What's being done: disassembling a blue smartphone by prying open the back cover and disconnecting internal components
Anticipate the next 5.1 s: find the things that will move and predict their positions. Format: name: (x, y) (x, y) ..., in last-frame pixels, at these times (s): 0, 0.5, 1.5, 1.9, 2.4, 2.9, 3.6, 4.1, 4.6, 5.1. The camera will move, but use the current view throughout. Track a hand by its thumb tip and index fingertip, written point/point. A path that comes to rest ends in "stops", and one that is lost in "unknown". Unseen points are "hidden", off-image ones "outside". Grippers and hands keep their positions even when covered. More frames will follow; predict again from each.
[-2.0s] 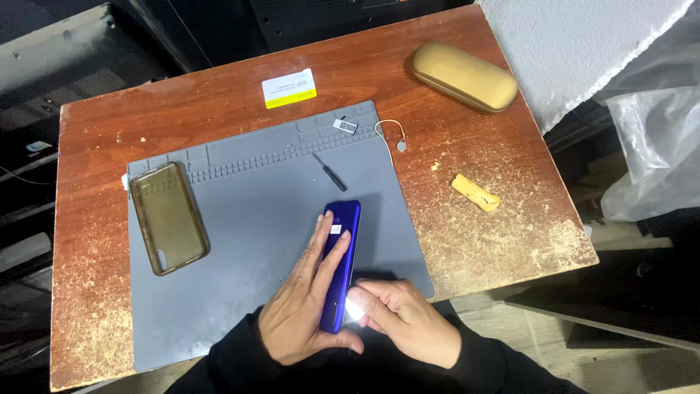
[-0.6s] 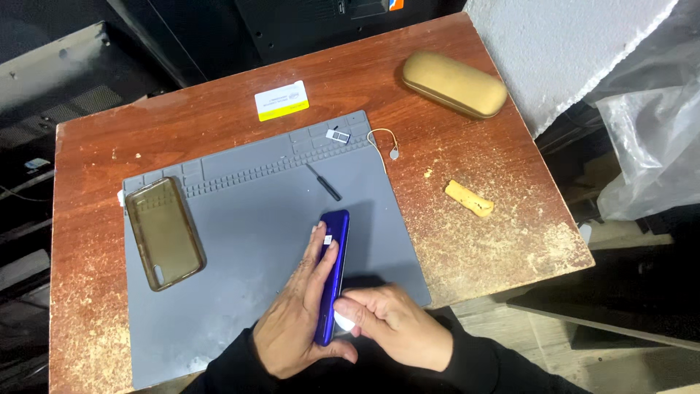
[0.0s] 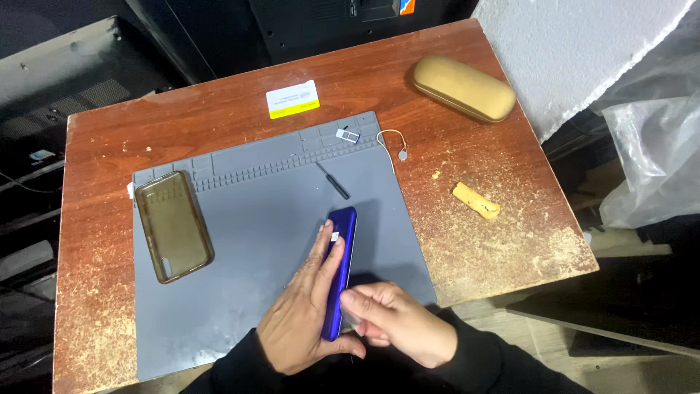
blue smartphone: (340, 270) (326, 272) (305, 269) (323, 272) (323, 274) (327, 269) (330, 269) (337, 269) (340, 265) (345, 265)
silvery-white pry pick: (351, 315) (358, 304) (362, 288) (354, 279) (360, 266) (356, 262) (352, 271) (368, 255) (370, 245) (378, 236)
left hand: (372, 359)/(339, 240) (344, 323)/(326, 241) (310, 302)/(300, 256) (333, 310)/(320, 258) (333, 316)/(323, 257) (327, 298)/(327, 259) (332, 295)/(333, 263) (344, 304)/(342, 274) (353, 285)/(341, 272) (359, 290)/(351, 271)
right hand: (344, 297)/(364, 323) (358, 294)/(377, 328) (356, 299)/(380, 298) (351, 285)/(343, 282) (357, 274)/(350, 268) (355, 269)/(353, 265) (350, 264)/(355, 281) (368, 247)/(368, 262) (372, 235)/(370, 249) (381, 226)/(378, 243)

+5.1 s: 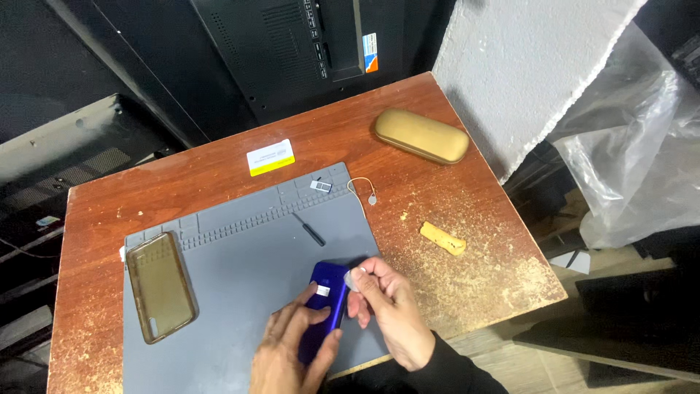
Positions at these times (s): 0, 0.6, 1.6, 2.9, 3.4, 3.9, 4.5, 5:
blue smartphone: (324, 311) (327, 311) (310, 312) (297, 326) (298, 324) (294, 326) (287, 330) (288, 332)
silvery-white pry pick: (354, 279) (368, 276) (373, 275) (373, 275) (373, 275) (368, 275) (371, 266) (348, 291)
small yellow cloth: (442, 239) (442, 239) hidden hidden (442, 266) (407, 269) stops
left hand: (338, 334)/(329, 316) (340, 335)/(329, 315) (325, 343)/(295, 301) (305, 372)/(266, 327) (306, 381)/(261, 333) (295, 380)/(257, 337) (281, 384)/(245, 334) (280, 387)/(242, 335)
right hand: (353, 271)/(352, 287) (361, 284)/(369, 279) unknown

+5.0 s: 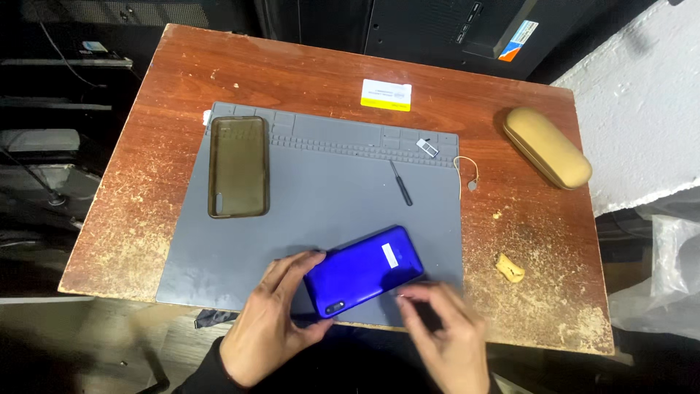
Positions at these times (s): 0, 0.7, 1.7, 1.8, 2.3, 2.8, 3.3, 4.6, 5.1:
blue smartphone: (363, 271) (365, 272) (366, 265) (364, 265) (373, 262) (354, 264) (355, 290) (343, 298) (348, 302)
silvery-white pry pick: (423, 261) (380, 281) (384, 280) (383, 281) (397, 273) (410, 265) (400, 301) (370, 309) (371, 302)
left hand: (333, 317)/(322, 254) (341, 320)/(324, 253) (336, 314)/(314, 254) (340, 314)/(307, 236) (351, 283)/(340, 234) (334, 257)/(335, 238) (355, 280)/(328, 212) (340, 272)/(344, 222) (350, 291)/(354, 231)
right hand: (403, 302)/(404, 293) (366, 306)/(368, 278) (369, 290)/(369, 274) (366, 291)/(366, 274) (374, 290)/(376, 270) (386, 288)/(398, 271) (368, 320)/(383, 302) (368, 304)/(367, 296) (370, 297)/(364, 294)

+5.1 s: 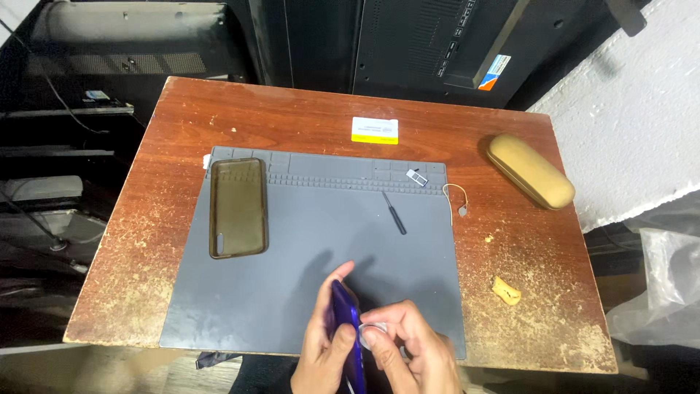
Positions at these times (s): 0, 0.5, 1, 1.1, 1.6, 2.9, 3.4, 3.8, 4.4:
blue smartphone: (347, 336) (352, 336) (352, 340) (353, 342) (354, 349) (361, 338) (357, 337) (360, 337) (358, 328)
silvery-white pry pick: (371, 334) (375, 333) (381, 346) (383, 347) (383, 357) (402, 333) (398, 333) (401, 329) (401, 327)
left hand: (348, 325)/(349, 264) (359, 339)/(353, 267) (385, 367)/(358, 275) (385, 367)/(359, 277) (386, 373)/(350, 279) (393, 346)/(369, 261) (391, 356)/(352, 260) (391, 349)/(359, 262) (386, 349)/(359, 255)
right hand: (368, 330)/(363, 326) (375, 325)/(368, 324) (385, 338)/(380, 339) (386, 340)/(381, 340) (387, 347)/(382, 344) (411, 329)/(408, 324) (401, 321)/(392, 322) (406, 323)/(399, 318) (404, 311)/(396, 312)

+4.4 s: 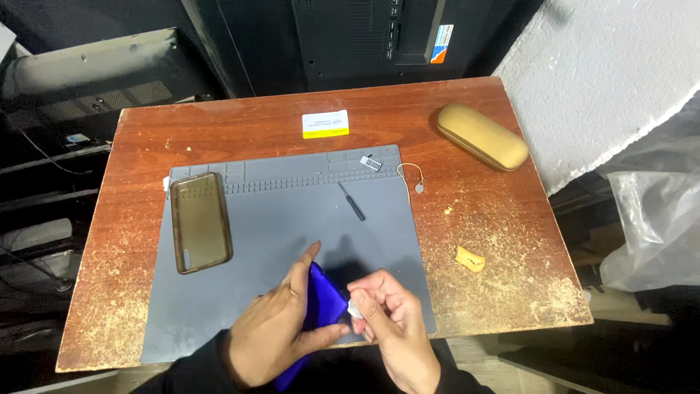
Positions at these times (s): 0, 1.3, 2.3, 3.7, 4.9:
blue smartphone: (317, 315) (323, 298) (308, 299) (304, 298) (302, 307)
silvery-white pry pick: (357, 308) (358, 286) (353, 274) hidden (346, 275)
left hand: (346, 331)/(313, 246) (352, 316)/(337, 231) (356, 312)/(340, 243) (347, 300)/(329, 247) (344, 320)/(327, 263)
right hand: (357, 293)/(352, 295) (352, 272)/(347, 278) (347, 268)/(347, 270) (349, 270)/(345, 266) (340, 270)/(341, 279)

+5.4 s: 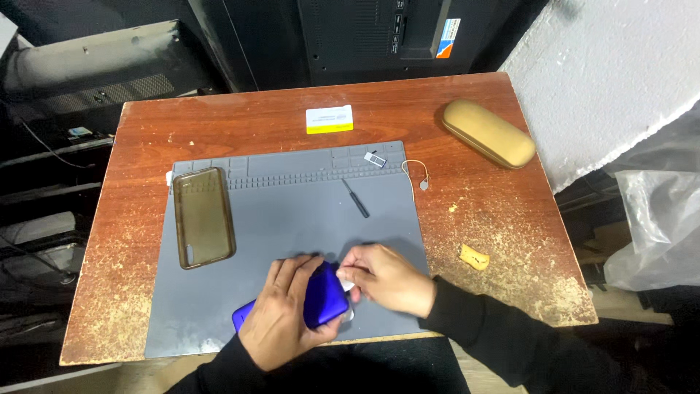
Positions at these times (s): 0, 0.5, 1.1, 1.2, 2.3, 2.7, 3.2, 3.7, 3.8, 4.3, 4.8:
blue smartphone: (297, 306) (308, 314) (318, 308) (318, 306) (320, 310) (316, 308) (306, 311) (305, 311) (305, 310) (309, 311) (310, 314)
silvery-white pry pick: (346, 280) (356, 282) (369, 288) (372, 287) (363, 304) (362, 302) (359, 300) (360, 299) (360, 299) (361, 302) (365, 302)
left hand: (342, 314)/(321, 259) (353, 343)/(346, 279) (353, 334)/(349, 271) (354, 335)/(348, 272) (355, 336)/(357, 277) (355, 334)/(358, 274) (357, 331)/(349, 271) (354, 329)/(352, 273) (356, 328)/(351, 272) (360, 333)/(354, 275) (363, 336)/(357, 276)
right hand: (338, 272)/(342, 282) (352, 273)/(353, 279) (379, 286)/(374, 289) (381, 291)/(373, 294) (362, 298)/(363, 306) (360, 292)/(361, 301) (357, 289)/(360, 298) (359, 288)/(362, 294) (360, 286)/(362, 293) (358, 299)/(359, 302) (360, 299)/(366, 309)

